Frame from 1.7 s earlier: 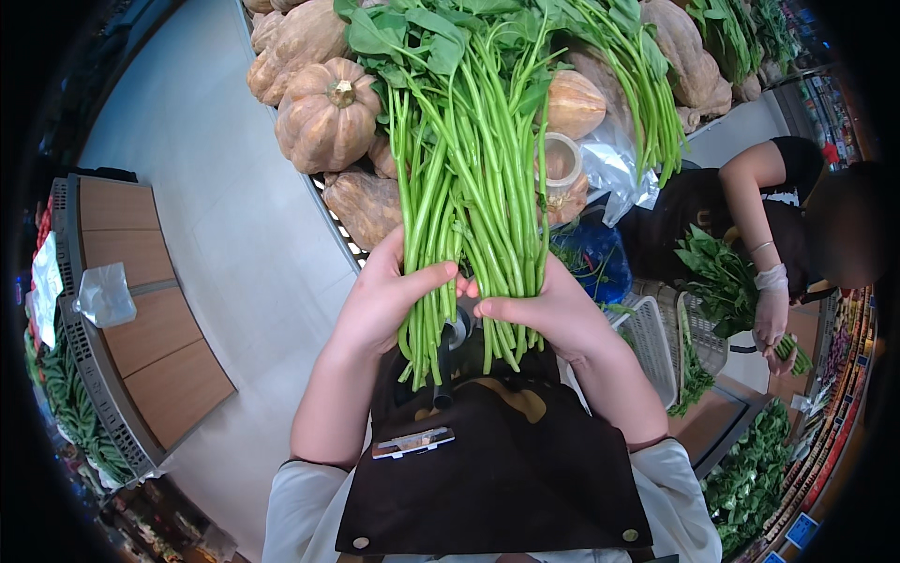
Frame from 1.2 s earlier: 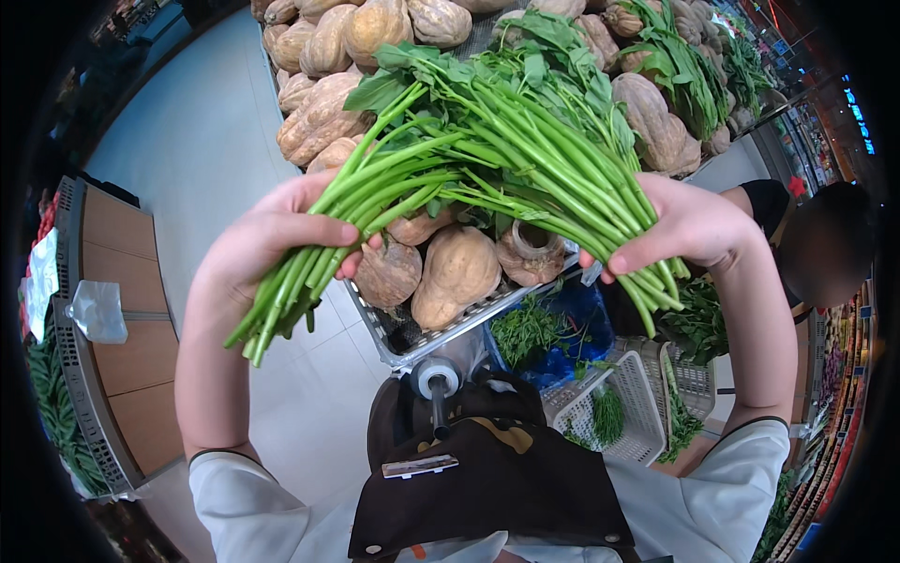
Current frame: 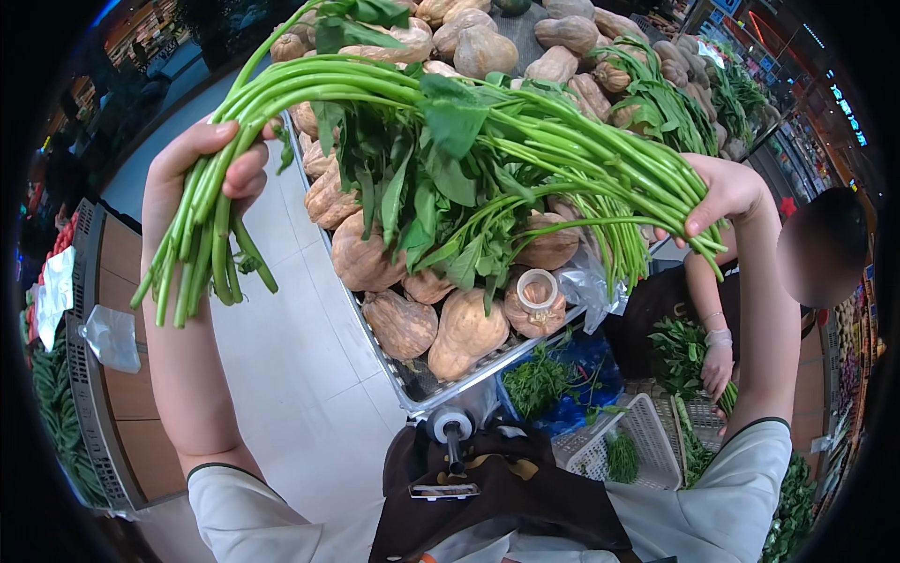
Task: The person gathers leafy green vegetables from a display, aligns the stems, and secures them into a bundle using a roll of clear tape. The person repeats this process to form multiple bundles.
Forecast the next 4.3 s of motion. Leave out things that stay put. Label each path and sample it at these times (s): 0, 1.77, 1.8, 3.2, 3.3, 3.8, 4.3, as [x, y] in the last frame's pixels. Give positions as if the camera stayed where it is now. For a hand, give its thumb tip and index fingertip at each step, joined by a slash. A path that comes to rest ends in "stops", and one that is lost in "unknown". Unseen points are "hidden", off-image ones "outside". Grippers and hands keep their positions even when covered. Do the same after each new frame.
bunch of water spinach: [485, 127] [441, 191] [441, 191] [440, 187] [439, 189] [445, 189] [446, 136]
left hand: [235, 117]/[272, 125] [316, 176]/[331, 149] [316, 179]/[331, 150] [337, 217]/[355, 186] [339, 219]/[357, 187] [344, 220]/[361, 188] [144, 190]/[165, 146]
right hand: [692, 238]/[635, 192] [418, 315]/[444, 284] [417, 316]/[443, 284] [427, 287]/[424, 284] [425, 287]/[421, 283] [434, 302]/[426, 299] [536, 275]/[505, 233]

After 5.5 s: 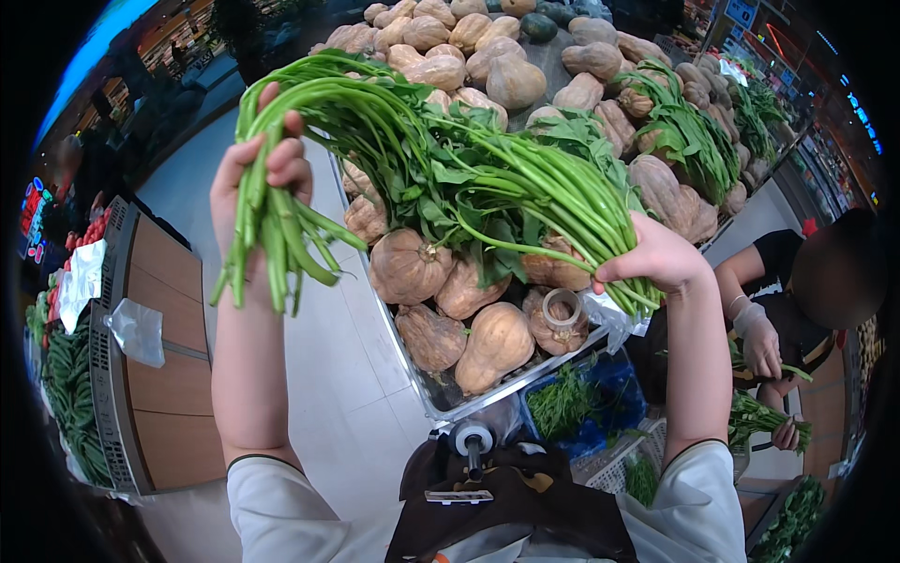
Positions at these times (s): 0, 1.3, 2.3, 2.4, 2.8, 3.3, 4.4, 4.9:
bunch of water spinach: [478, 169] [516, 254] [510, 275] [508, 278] [512, 278] [509, 276] [477, 281] [502, 302]
left hand: [253, 136]/[281, 88] [503, 319]/[502, 298] [498, 352]/[504, 330] [499, 352]/[506, 332] [499, 346]/[506, 322] [503, 340]/[510, 323] [490, 341]/[495, 311] [473, 332]/[508, 324]
right hand: [603, 279]/[575, 237] [521, 329]/[515, 311] [509, 340]/[530, 294] [508, 339]/[527, 296] [518, 332]/[524, 300] [511, 362]/[525, 316] [681, 89]/[647, 73] [512, 391]/[510, 346]

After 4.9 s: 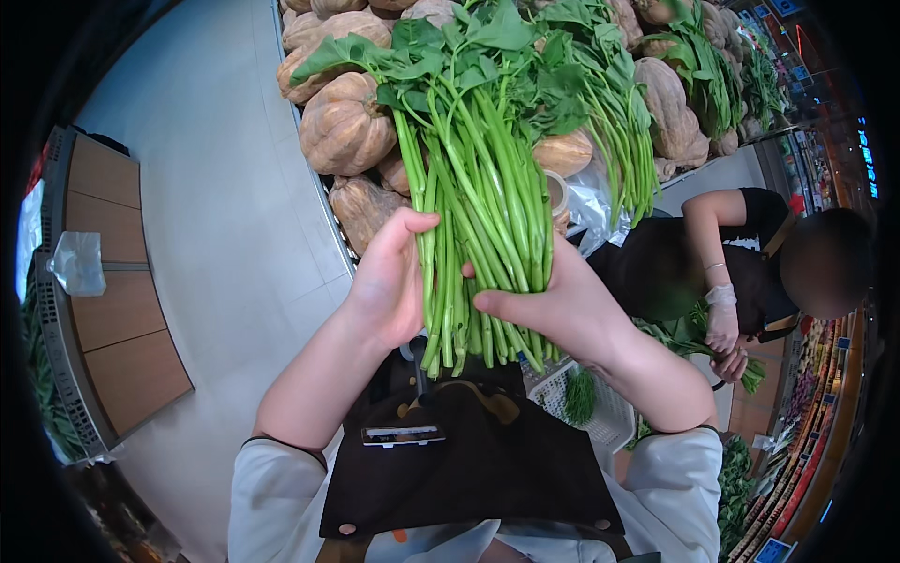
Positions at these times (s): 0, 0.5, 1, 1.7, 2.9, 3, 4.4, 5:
bunch of water spinach: [475, 176] [476, 185] [471, 189] [471, 195] [476, 200] stops
left hand: [431, 213]/[478, 206] [454, 263]/[466, 220] [449, 275]/[465, 245] [465, 298]/[459, 258] [455, 278]/[467, 257] [456, 274]/[467, 252] [477, 414]/[497, 306] [472, 381]/[476, 341]
right hand: [482, 301]/[482, 237] [474, 303]/[482, 233] [468, 307]/[488, 248] [472, 310]/[482, 257] [472, 310]/[483, 253] [469, 315]/[480, 252] [509, 263]/[456, 257] [500, 270]/[450, 263]

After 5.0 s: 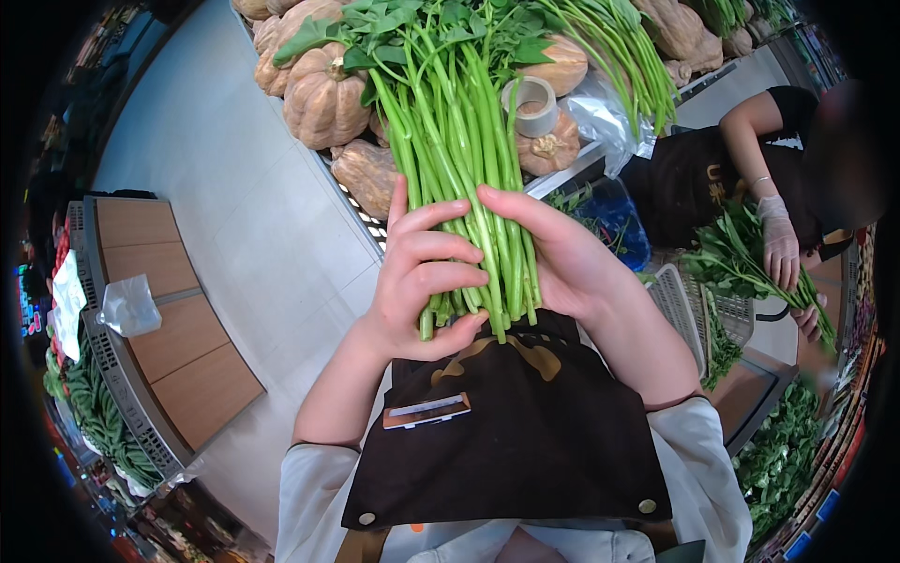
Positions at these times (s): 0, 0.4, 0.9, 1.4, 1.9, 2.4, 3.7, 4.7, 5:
bunch of water spinach: [447, 127] [449, 126] [449, 123] [446, 123] [444, 126] [448, 124] [427, 110] [454, 99] [451, 27]
left hand: [489, 322]/[479, 275] [507, 343]/[481, 257] [506, 330]/[490, 248] [515, 331]/[502, 252] [460, 380]/[491, 254] [485, 340]/[505, 238] [510, 330]/[494, 258] [311, 49]/[483, 19] outside
right hand: [487, 190]/[439, 197] [479, 180]/[433, 191] [478, 192]/[434, 204] [466, 190]/[435, 206] [462, 210]/[432, 210] [469, 214]/[437, 211] [455, 203]/[423, 209] [454, 301]/[431, 210] [447, 117]/[421, 102]

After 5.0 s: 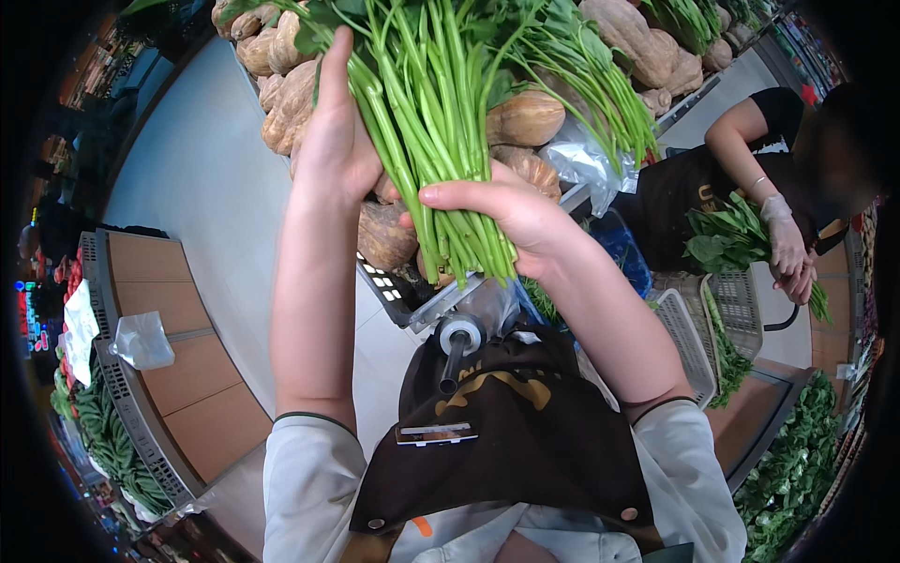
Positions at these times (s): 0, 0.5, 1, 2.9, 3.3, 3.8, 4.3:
bunch of water spinach: [429, 99] [427, 87] [417, 132] [423, 154] stops
roll of clear tape: hidden hidden hidden [454, 293] [468, 311] [490, 339] [461, 297]
left hand: [337, 34]/[413, 46] [444, 256]/[422, 225] [401, 284]/[398, 273] [439, 283]/[450, 259] [451, 307]/[469, 272] [460, 332]/[492, 295] [436, 322]/[422, 270]
right hand: [428, 190]/[407, 173] [424, 119]/[401, 126] [433, 232]/[424, 209] [486, 307]/[478, 288] [493, 279]/[496, 264] [495, 266]/[496, 264] [451, 332]/[454, 282]

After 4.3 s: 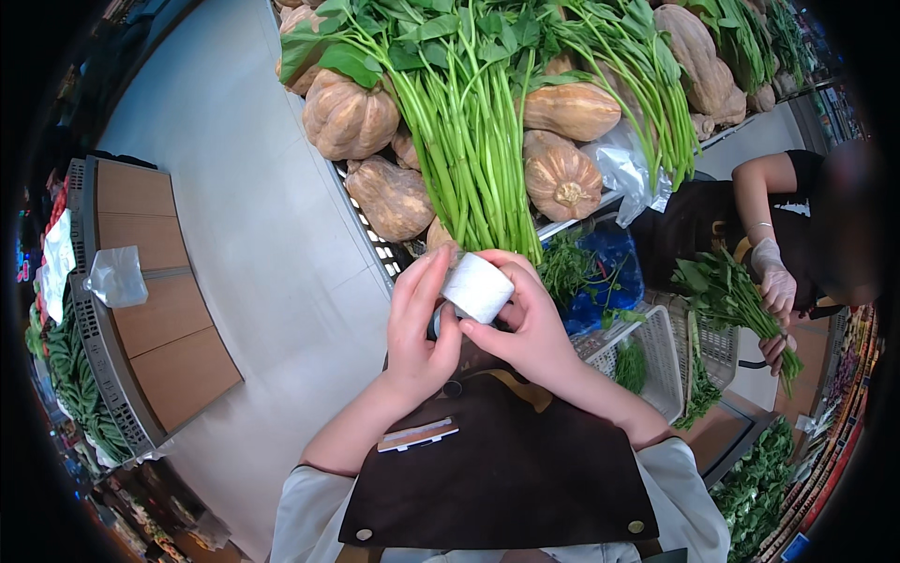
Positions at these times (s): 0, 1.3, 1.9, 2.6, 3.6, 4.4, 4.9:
bunch of water spinach: [457, 120] [465, 108] [459, 95] [457, 108] [448, 122] stops
roll of clear tape: [477, 287] [527, 244] [509, 233] [541, 214] [535, 215] [501, 231] [508, 209]
left hand: [445, 311]/[445, 253] [454, 202]/[455, 197] [448, 195]/[455, 187] [440, 198]/[446, 191] [432, 223]/[429, 215] [469, 236]/[452, 203] [502, 248]/[470, 200]
right hand: [465, 328]/[476, 271] [532, 245]/[554, 204] [520, 238]/[535, 200] [540, 218]/[531, 194] [526, 211]/[514, 191] [496, 229]/[501, 199] [511, 217]/[508, 186]

